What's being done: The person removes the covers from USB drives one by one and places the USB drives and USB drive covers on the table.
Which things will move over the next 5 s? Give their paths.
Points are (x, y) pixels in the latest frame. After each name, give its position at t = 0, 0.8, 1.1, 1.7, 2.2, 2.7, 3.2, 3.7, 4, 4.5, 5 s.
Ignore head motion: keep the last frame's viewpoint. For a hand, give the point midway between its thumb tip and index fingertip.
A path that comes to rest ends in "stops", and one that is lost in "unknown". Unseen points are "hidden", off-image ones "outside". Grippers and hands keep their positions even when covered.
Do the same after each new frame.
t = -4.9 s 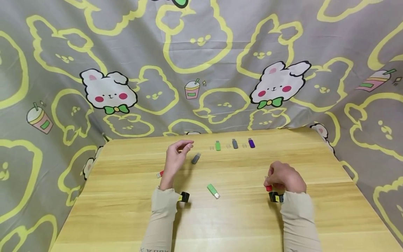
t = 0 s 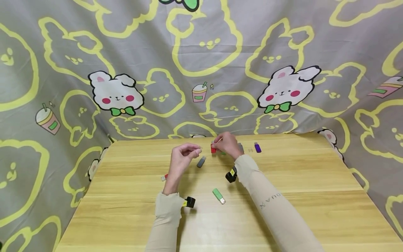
clear USB cover: (223, 202) (223, 202) (223, 202) (223, 202) (223, 202) (223, 202) (223, 202) (223, 202) (223, 202) (223, 202) (224, 187)
left hand: (200, 149) (200, 150) (198, 150) (199, 150) (202, 148) (202, 152) (201, 149) (193, 147) (192, 151) (189, 149) (192, 151)
right hand: (213, 146) (212, 149) (212, 146) (234, 155) (248, 156) (259, 155) (261, 155) (244, 162) (231, 172) (216, 189) (216, 193)

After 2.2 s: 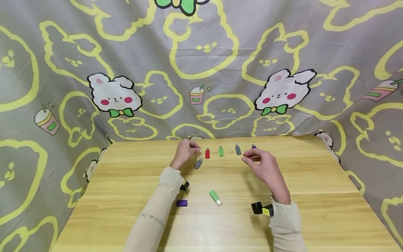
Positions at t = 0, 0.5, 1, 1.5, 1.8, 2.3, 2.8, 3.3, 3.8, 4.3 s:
green USB drive: (215, 197) (215, 197) (215, 197) (215, 197) (215, 197) (215, 197) (213, 191) (224, 169) (218, 165) (218, 166)
clear USB cover: (219, 203) (219, 203) (219, 203) (219, 203) (219, 203) (219, 203) (221, 189) (222, 174) (214, 165) (214, 166)
left hand: (200, 149) (199, 153) (198, 151) (191, 149) (189, 152) (186, 151) (189, 152) (202, 158) (216, 164) (216, 166)
right hand: (244, 158) (256, 157) (258, 157) (241, 163) (228, 173) (213, 191) (213, 194) (223, 167) (223, 165) (220, 167)

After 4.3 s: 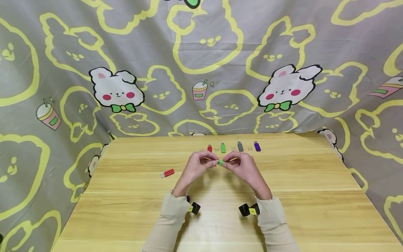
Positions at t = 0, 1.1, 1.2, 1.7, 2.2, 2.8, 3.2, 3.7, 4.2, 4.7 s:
green USB drive: (221, 162) (220, 165) (220, 165) (225, 166) (230, 164) (262, 160) (263, 162) stops
clear USB cover: (217, 162) (215, 164) (216, 164) (200, 157) (202, 157) (203, 158) (204, 158) (207, 159) (235, 159) (256, 161)
left hand: (219, 163) (218, 164) (218, 164) (201, 157) (203, 158) (204, 159) (205, 159) (209, 161) (235, 160) (258, 160)
right hand: (223, 164) (221, 167) (221, 167) (227, 168) (230, 163) (264, 157) (265, 161) (267, 163) (272, 154) (279, 153)

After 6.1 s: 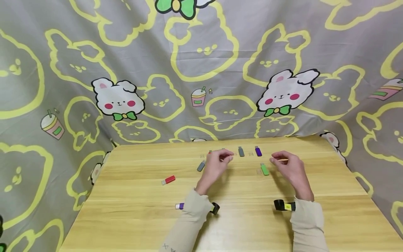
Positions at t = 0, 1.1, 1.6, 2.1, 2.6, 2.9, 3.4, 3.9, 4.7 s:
purple USB drive: (180, 206) (180, 206) (180, 206) (181, 204) (187, 200) (198, 181) (216, 162) stops
clear USB cover: (177, 206) (177, 206) (177, 206) (177, 205) (184, 201) (196, 182) (214, 161) stops
left hand: (234, 157) (182, 149) (164, 148) (152, 151) (164, 150) (180, 150) (203, 156) (214, 161) (213, 162)
right hand: (273, 158) (232, 169) (190, 195) (179, 205) (187, 202) (197, 185) (216, 163) stops

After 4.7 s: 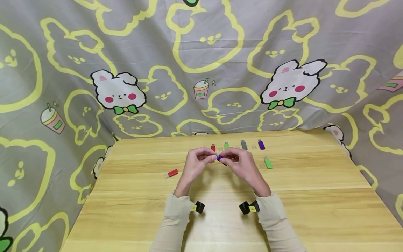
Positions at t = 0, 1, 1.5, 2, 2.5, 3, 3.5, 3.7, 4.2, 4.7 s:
purple USB drive: (219, 158) (247, 150) (252, 159) (250, 164) stops
clear USB cover: (215, 157) (200, 149) (203, 152) (205, 152) (211, 156) (233, 159) (243, 163) stops
left hand: (216, 157) (200, 149) (204, 151) (206, 152) (212, 156) (234, 159) (244, 163) (245, 163) (243, 161) (218, 150)
right hand: (220, 159) (248, 148) (254, 157) (250, 161) (252, 162) (263, 145) (271, 140) (270, 142) (267, 144) (256, 146)

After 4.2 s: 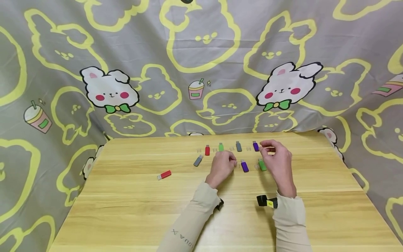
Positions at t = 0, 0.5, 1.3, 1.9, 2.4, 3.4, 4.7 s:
red USB drive: (164, 175) (164, 175) (164, 175) (164, 175) (162, 175) (193, 162) (208, 157)
left hand: (237, 163) (212, 152) (163, 140) (135, 146) (135, 148) (172, 146) (206, 156)
right hand: (262, 147) (250, 148) (201, 166) (167, 173) (160, 177) (191, 166) (208, 158)

